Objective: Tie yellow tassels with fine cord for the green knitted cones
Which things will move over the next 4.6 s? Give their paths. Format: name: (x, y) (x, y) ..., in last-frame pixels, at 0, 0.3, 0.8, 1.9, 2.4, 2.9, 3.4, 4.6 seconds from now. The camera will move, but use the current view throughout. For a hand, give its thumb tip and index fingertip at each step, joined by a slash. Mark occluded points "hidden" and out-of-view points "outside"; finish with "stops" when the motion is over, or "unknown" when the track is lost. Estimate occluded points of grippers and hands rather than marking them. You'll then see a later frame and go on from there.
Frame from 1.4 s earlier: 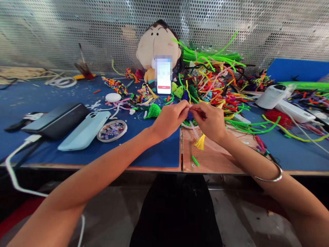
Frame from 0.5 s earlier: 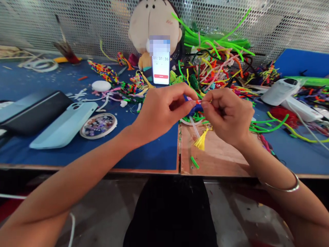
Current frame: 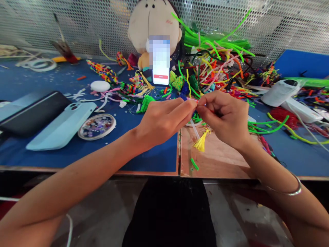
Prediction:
thin red cord: (197, 105) (196, 105) (193, 119) (201, 123) stops
left hand: (191, 110)/(193, 110) (193, 109)/(191, 115) (195, 117)/(187, 122) (190, 125)/(193, 120) (192, 125)/(192, 122) (192, 127)/(192, 121) (192, 130)/(192, 122) (192, 131)/(190, 123)
right hand: (196, 105)/(195, 111) (199, 109)/(195, 110) (196, 120)/(193, 127) (195, 122)/(194, 125) (195, 124)/(193, 127) (195, 123)/(195, 129) (194, 124)/(195, 129) (196, 124)/(194, 126)

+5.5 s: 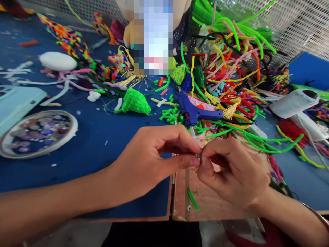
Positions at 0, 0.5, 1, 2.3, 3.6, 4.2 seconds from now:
thin red cord: (216, 161) (216, 158) (215, 158) (202, 148) (201, 150) (200, 151)
small translucent bead: (198, 156) (197, 154) (197, 153) (196, 148) stops
left hand: (197, 164)/(202, 157) (198, 160)/(201, 153) (200, 156)/(199, 151) (197, 153)/(195, 143) (195, 151)/(195, 142) (196, 149)/(190, 147)
right hand: (204, 153)/(204, 161) (206, 153)/(204, 157) (205, 153)/(203, 157) (204, 153)/(197, 156) stops

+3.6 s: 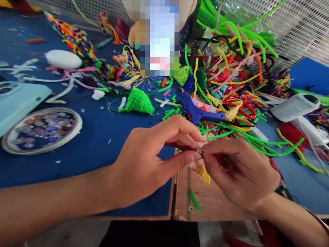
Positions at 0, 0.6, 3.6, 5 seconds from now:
thin red cord: (205, 151) (203, 152) hidden (217, 131)
left hand: (199, 152)/(199, 143) (200, 150)/(194, 148) (260, 181)/(218, 207) (190, 120)/(173, 148)

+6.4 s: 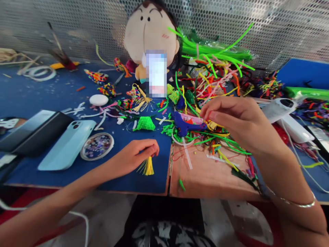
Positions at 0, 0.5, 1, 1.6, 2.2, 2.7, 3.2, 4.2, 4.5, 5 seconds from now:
yellow tassel: (148, 165) (148, 165) (148, 165) (148, 165) (165, 147) (167, 145) (163, 142) (167, 145) (169, 148) (174, 150)
thin red cord: (189, 137) (179, 151) (179, 150) (181, 148) (177, 149) (179, 149) (177, 153) (186, 146) (185, 146) (183, 147)
left hand: (159, 146)/(154, 157) (152, 141)/(153, 141) (142, 136)/(146, 142) (147, 142)/(150, 142) (167, 138)/(158, 151) (167, 141)/(176, 142) (161, 139)/(165, 136) (175, 169)/(174, 172) (178, 156)/(180, 159) (179, 152)/(178, 154)
right hand: (206, 116)/(208, 124) (196, 139)/(198, 147) (188, 139)/(187, 145) (189, 139)/(187, 144) (189, 144)/(184, 147) (190, 150)/(182, 149) (185, 154)/(178, 154) (189, 139)/(187, 144) (187, 139)/(186, 142) (185, 141)/(185, 145)

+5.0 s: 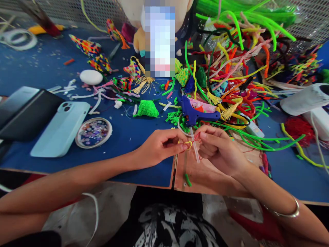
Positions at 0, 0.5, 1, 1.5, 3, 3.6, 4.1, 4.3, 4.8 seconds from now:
yellow tassel: (182, 143) (182, 144) (181, 142) (178, 139) (177, 137) (175, 133) (174, 132) (172, 131) (162, 127)
thin red cord: (196, 141) (194, 144) (196, 153) (196, 155) (192, 144) (189, 146) (189, 146) (189, 146) (188, 143)
left hand: (189, 146)/(187, 148) (189, 146)/(188, 148) (188, 143)/(185, 145) (187, 145)/(189, 145) (189, 154)/(178, 159) (169, 129)/(165, 141) (168, 127)/(163, 140) (166, 125)/(162, 139) (160, 120)/(160, 133)
right hand: (199, 134)/(199, 139) (194, 136)/(197, 143) (190, 145)/(193, 149) (190, 150)/(191, 155) (191, 139)/(192, 148) (194, 142)/(199, 150) (192, 146)/(193, 149) (191, 147)/(193, 149) (191, 151)/(192, 152)

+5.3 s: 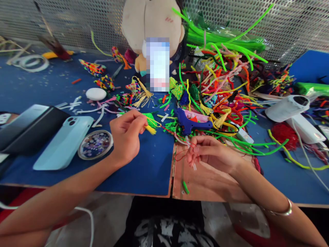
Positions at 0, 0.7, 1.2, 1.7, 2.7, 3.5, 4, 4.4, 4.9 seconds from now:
yellow tassel: (150, 128) (146, 124) (143, 122) (140, 133) (135, 153) stops
thin red cord: (183, 145) (183, 143) (183, 143) (184, 154) (192, 144) (190, 150) stops
left hand: (144, 116)/(146, 127) (142, 108)/(142, 120) (135, 111)/(138, 118) (139, 137)/(121, 153) (190, 145)/(186, 152) (188, 141)/(185, 149) stops
right hand: (191, 150)/(195, 152) (193, 150)/(197, 150) (192, 152)/(195, 154) (207, 160)/(212, 167) (204, 147)/(196, 146) (193, 140)/(194, 142) (196, 139)/(197, 142) (198, 138)/(199, 142) (198, 135)/(197, 137)

